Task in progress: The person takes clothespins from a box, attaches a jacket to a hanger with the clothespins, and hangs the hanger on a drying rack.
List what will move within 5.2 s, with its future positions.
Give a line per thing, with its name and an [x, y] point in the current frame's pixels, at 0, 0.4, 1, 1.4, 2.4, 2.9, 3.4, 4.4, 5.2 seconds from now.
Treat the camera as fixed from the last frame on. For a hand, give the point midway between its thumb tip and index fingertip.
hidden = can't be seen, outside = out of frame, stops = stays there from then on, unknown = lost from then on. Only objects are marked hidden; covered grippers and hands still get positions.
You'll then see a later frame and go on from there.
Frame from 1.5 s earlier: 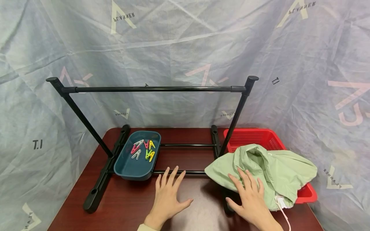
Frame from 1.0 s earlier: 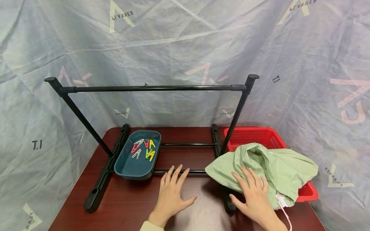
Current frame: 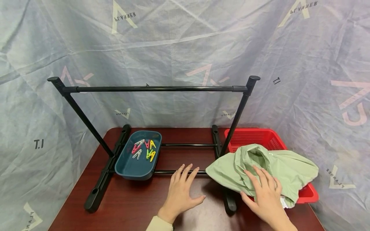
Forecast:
left hand: [203, 183] [206, 184] [210, 186] [210, 185] [215, 186] [218, 188] [218, 188] [219, 187] [219, 184]
right hand: [244, 181] [251, 182] [261, 182] [266, 181] [282, 180] [289, 181] [292, 181] [290, 187] [296, 191]

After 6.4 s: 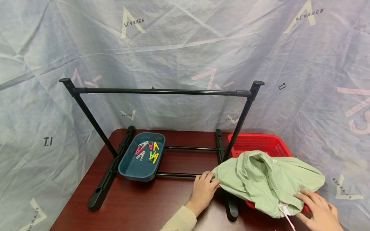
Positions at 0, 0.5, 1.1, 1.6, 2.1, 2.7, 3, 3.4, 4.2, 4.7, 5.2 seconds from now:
light green jacket on a pink hanger: [269, 179] [268, 177] [267, 174] [266, 172] [265, 170] stops
left hand: [220, 186] [220, 185] [220, 183] [218, 182] [217, 179] [218, 178] [217, 178] [216, 176] [214, 173] [212, 172] [209, 171]
right hand: [295, 203] [299, 197] [302, 191] [304, 187] [305, 183] [306, 179] [307, 178] [305, 173] [302, 168] stops

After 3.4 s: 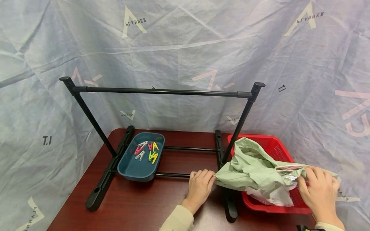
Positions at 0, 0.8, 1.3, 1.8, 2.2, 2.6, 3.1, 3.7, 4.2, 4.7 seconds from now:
left hand: [216, 177] [214, 174] [212, 172] [209, 171] [207, 171] [205, 171] [205, 171] [204, 171] [205, 171] [209, 168]
right hand: [304, 175] [302, 169] [303, 169] [301, 167] [299, 166] [297, 166] [295, 166] [294, 167] [296, 170] [296, 171]

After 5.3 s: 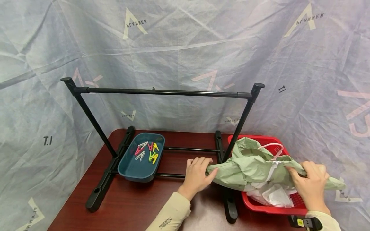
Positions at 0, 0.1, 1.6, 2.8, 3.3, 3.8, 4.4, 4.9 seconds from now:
left hand: [216, 166] [217, 166] [225, 167] stops

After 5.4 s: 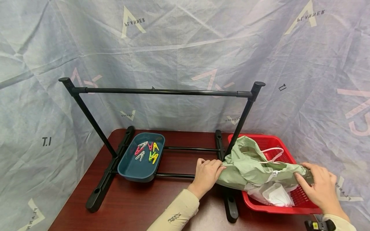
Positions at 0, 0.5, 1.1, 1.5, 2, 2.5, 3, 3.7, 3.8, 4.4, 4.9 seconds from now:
left hand: [224, 167] [224, 168] [224, 168] [224, 168] [224, 168] [224, 169] [223, 168] [221, 168] [221, 168] [218, 167] [215, 168]
right hand: [301, 169] [302, 171] [306, 172] [309, 174] [312, 176] [313, 177] [314, 176] [314, 174] stops

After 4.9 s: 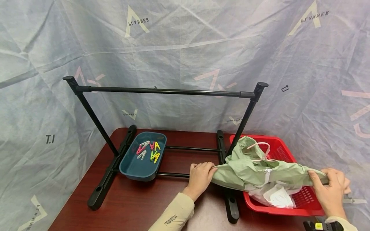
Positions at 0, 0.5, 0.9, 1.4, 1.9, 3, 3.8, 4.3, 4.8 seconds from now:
left hand: [216, 168] [212, 168] [208, 169] [202, 170] [194, 164] [180, 154] [170, 153] [164, 150] [158, 147]

